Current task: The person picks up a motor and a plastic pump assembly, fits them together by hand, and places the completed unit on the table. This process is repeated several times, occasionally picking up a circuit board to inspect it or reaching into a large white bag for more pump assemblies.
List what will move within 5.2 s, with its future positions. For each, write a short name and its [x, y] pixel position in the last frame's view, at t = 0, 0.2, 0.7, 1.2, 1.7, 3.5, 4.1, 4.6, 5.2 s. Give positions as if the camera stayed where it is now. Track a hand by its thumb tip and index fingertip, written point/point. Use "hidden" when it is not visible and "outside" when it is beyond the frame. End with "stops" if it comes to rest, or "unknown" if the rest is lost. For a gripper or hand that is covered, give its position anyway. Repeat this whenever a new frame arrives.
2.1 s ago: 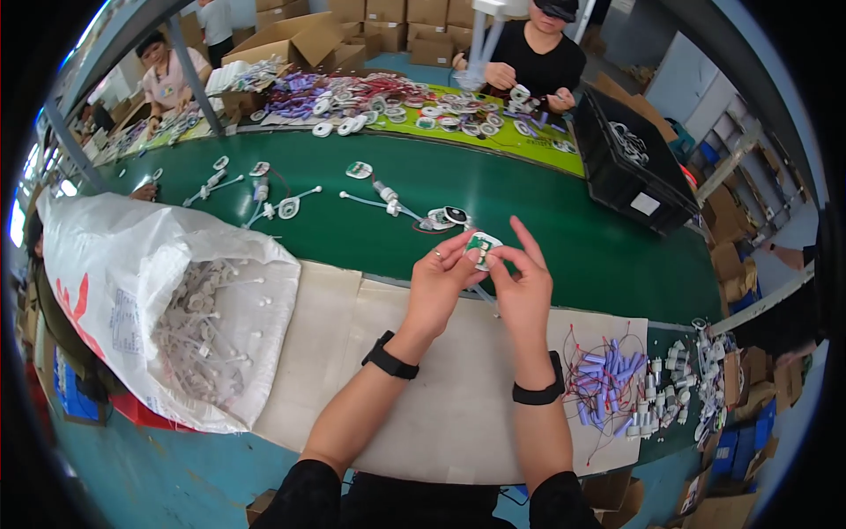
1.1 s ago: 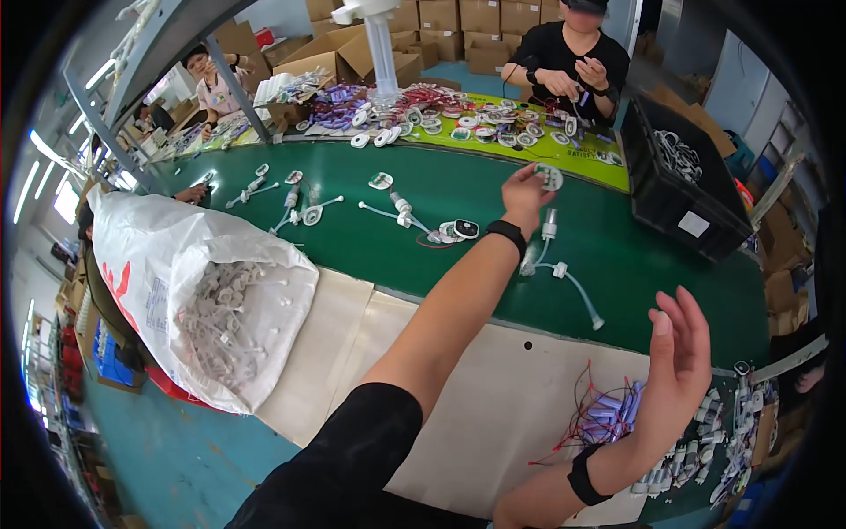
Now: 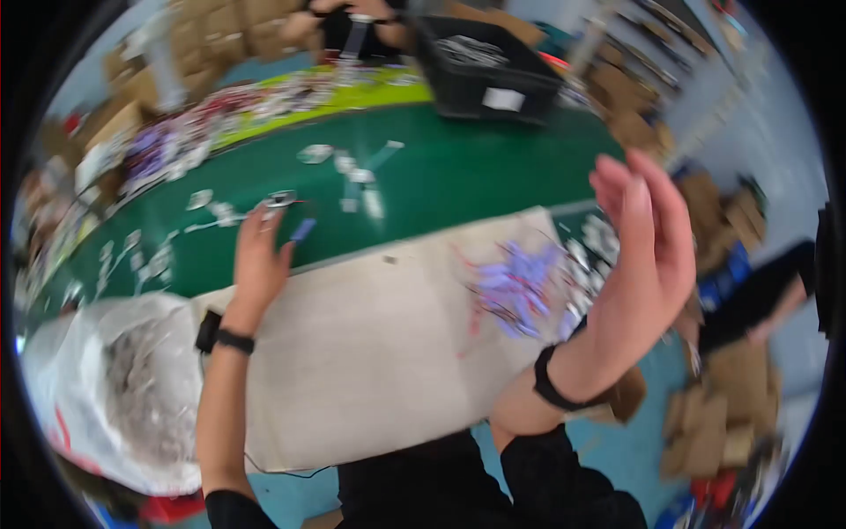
silver and white wired motor: hidden hidden hidden hidden [557, 152] [327, 227] [288, 261] [280, 268] [292, 257]
white plastic pump fitting with clear tubes: hidden hidden hidden hidden hidden [298, 267] [253, 288] [258, 289] [247, 276]
left hand: [279, 249]/[273, 215] [310, 291]/[309, 263] [264, 394]/[261, 372] [239, 425]/[230, 405] [143, 422]/[131, 403] [276, 243]/[291, 234] [232, 262]/[249, 265] [237, 262]/[254, 267] [262, 261]/[274, 257]
right hand: [630, 182]/[625, 152] [637, 195]/[633, 183] [580, 250]/[579, 245] [597, 215]/[592, 213] [577, 156]/[558, 118] [316, 229]/[311, 216] [289, 271]/[279, 249] [282, 280]/[272, 257] [295, 272]/[283, 249]

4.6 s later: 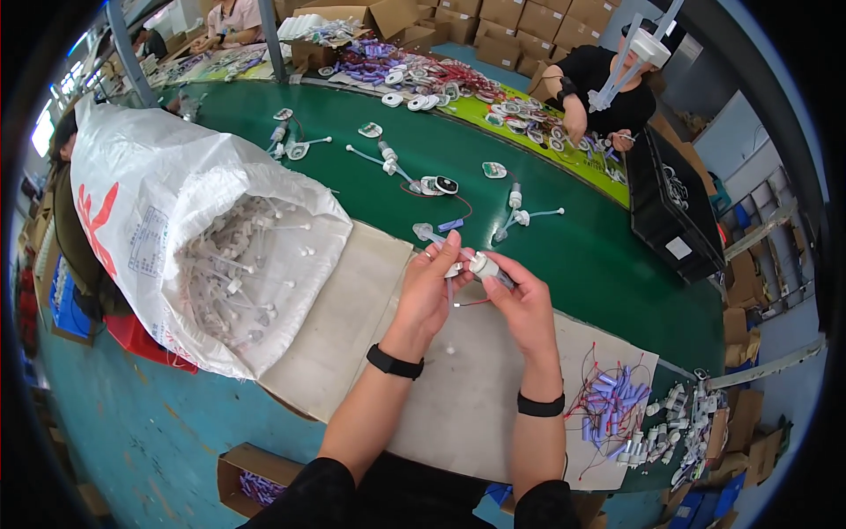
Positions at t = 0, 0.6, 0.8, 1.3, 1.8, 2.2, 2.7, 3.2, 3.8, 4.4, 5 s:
silver and white wired motor: [489, 270] [510, 271] [498, 272] [490, 273] [489, 285] [497, 286] [444, 263] [495, 288] [577, 317] [651, 354] [656, 359]
white plastic pump fitting with clear tubes: [452, 268] [452, 252] [445, 248] [432, 249] [427, 256] [430, 256] [402, 236] [464, 314] [521, 360] [592, 369] [608, 363]
left hand: [451, 233]/[460, 248] [481, 253]/[486, 256] [478, 252]/[481, 254] [456, 253]/[461, 255] [459, 266]/[460, 265] [462, 268]/[464, 267] [420, 243]/[427, 239] [472, 262]/[486, 263] [462, 310]/[477, 319] [400, 147]/[391, 146] [435, 179]/[428, 180]
right hand: [486, 280]/[485, 254] [504, 284]/[506, 258] [497, 285]/[500, 258] [484, 286]/[492, 257] [489, 298]/[498, 263] [494, 300]/[504, 265] [473, 331]/[457, 287] [517, 330]/[480, 309] [635, 273]/[620, 265] [718, 339]/[711, 317] [720, 351]/[716, 325]

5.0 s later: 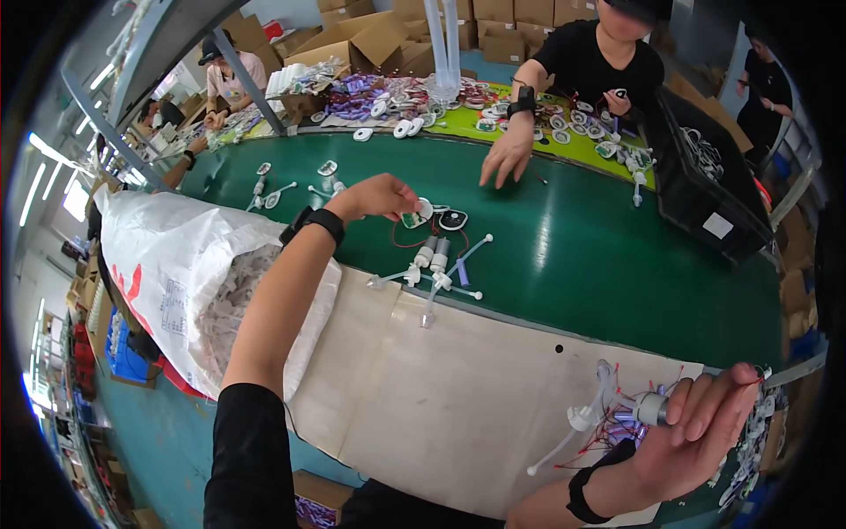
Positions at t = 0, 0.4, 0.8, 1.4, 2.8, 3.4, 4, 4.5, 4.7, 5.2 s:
silver and white wired motor: [653, 410] [656, 411] [665, 406] [662, 434] hidden hidden [483, 477] hidden hidden hidden
white plastic pump fitting with clear tubes: [583, 417] [593, 420] [603, 410] [587, 445] [447, 431] [446, 442] [383, 484] outside outside outside
white oval circuit board housing with wired pump: [415, 214] [393, 234] [409, 216] hidden hidden hidden hidden hidden hidden hidden
left hand: [417, 209]/[413, 210] [391, 232]/[390, 235] [399, 197]/[395, 191] [412, 256]/[415, 246] [471, 351]/[483, 329] [486, 366]/[487, 348] [476, 340]/[482, 325] [289, 281]/[279, 266] [283, 278]/[269, 266] [274, 299]/[268, 286]
right hand: [748, 393]/[743, 357] [750, 394]/[743, 355] [754, 392]/[747, 359] [757, 423]/[753, 390] [461, 383]/[464, 366] [453, 395]/[456, 377] [585, 359]/[571, 344] [618, 390]/[602, 367] [548, 416]/[536, 395] [492, 454]/[492, 430]

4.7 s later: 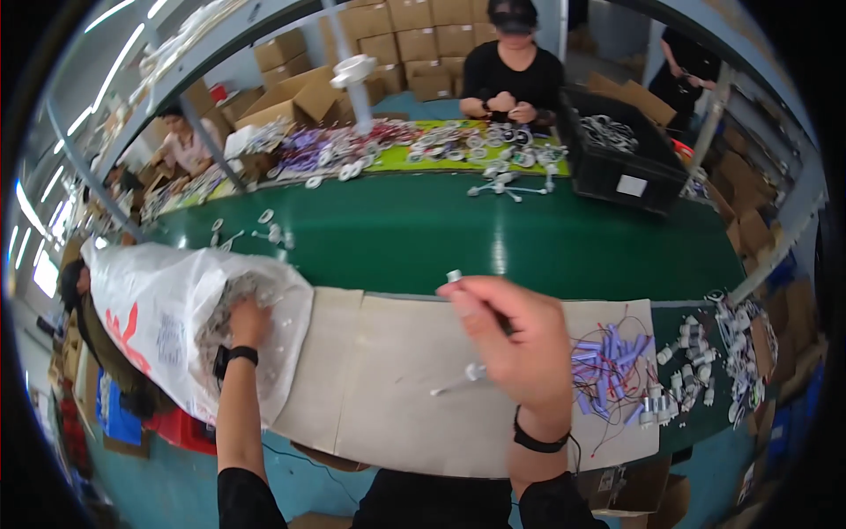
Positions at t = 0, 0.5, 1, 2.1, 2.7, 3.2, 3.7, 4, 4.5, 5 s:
silver and white wired motor: hidden hidden hidden [389, 328] [358, 337] [344, 341] stops
white plastic pump fitting with clear tubes: [473, 373] [458, 368] [444, 363] [338, 352] [344, 337] [322, 353] stops
white plastic pump fitting with clear tubes: hidden hidden [385, 283] [294, 288] [329, 298] [451, 346] [435, 347] stops
silver and white wired motor: hidden hidden hidden hidden hidden hidden [677, 304] [473, 316] [462, 328] [458, 333]
left hand: [266, 310]/[252, 301] [262, 322]/[256, 312] [367, 282]/[375, 267] [292, 289]/[300, 277] [299, 301]/[313, 280] [444, 332]/[455, 325] [431, 336]/[440, 328] stops
right hand: [464, 295]/[455, 287] [431, 323]/[428, 307] [462, 297]/[455, 288] [436, 259]/[423, 262] [379, 319]/[391, 292] [678, 360]/[675, 342] [676, 306]/[673, 288] [480, 329]/[480, 305] [458, 343]/[460, 317] [457, 346]/[457, 321]

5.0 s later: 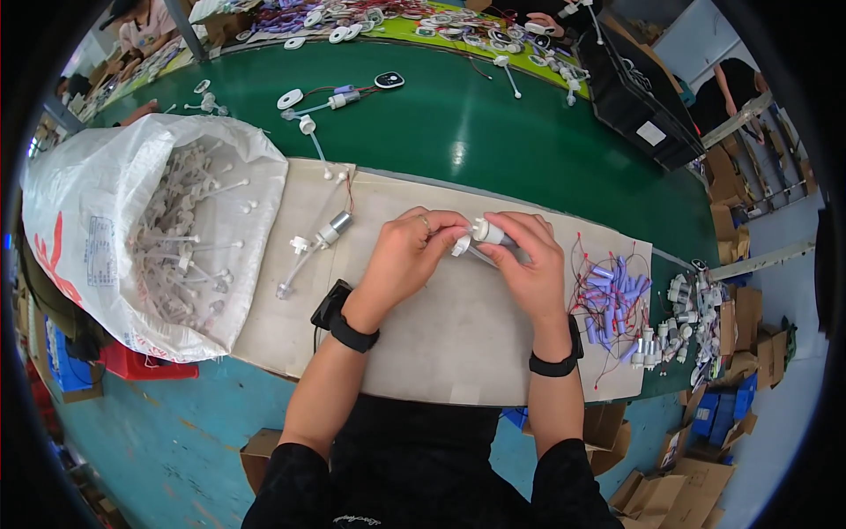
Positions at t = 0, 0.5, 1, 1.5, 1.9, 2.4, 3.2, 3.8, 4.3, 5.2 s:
white plastic pump fitting with clear tubes: [461, 245] [459, 249] [459, 256] [446, 269] [439, 257] [467, 242] [576, 154] [560, 199] [376, 279] hidden
silver and white wired motor: [490, 233] [483, 237] [481, 241] [465, 230] [442, 217] [454, 203] [590, 171] [605, 186] [423, 253] [353, 240]
left hand: [457, 231]/[462, 222] [459, 236]/[462, 227] [464, 242]/[465, 234] [451, 241]/[448, 225] [430, 230]/[422, 219] [448, 214]/[436, 202] [383, 93]/[380, 87] [472, 204]/[456, 176] [402, 273]/[412, 251] [353, 252]/[343, 236]
right hand: [485, 248]/[493, 218] [488, 250]/[489, 222] [492, 254]/[490, 230] [504, 245]/[503, 219] [492, 194]/[480, 183] [463, 138]/[446, 144] [620, 132]/[602, 131] [673, 141]/[663, 144] [473, 186]/[454, 195] [632, 299]/[633, 280]

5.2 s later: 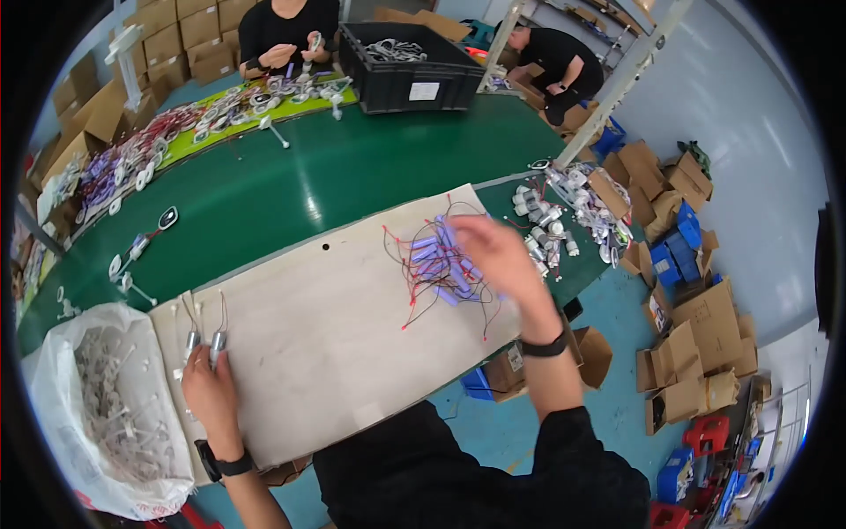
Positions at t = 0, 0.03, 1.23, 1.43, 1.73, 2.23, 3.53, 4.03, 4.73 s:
silver and white wired motor: hidden hidden hidden hidden hidden [564, 266] [374, 126] [567, 144] [524, 139]
left hand: [224, 353]/[212, 346] [225, 354]/[211, 345] [297, 301]/[291, 293] [295, 303]/[290, 295] [294, 302]/[291, 295] [296, 306]/[293, 299] [186, 386]/[178, 374] [115, 410]/[102, 400] [115, 384]/[110, 378]
right hand: [460, 244]/[452, 228] [492, 234]/[484, 220] [545, 259]/[556, 250] [551, 240]/[561, 238] [548, 219]/[556, 221] [574, 269]/[574, 267] [398, 120]/[392, 91] [580, 161]/[587, 145] [544, 150]/[557, 128]

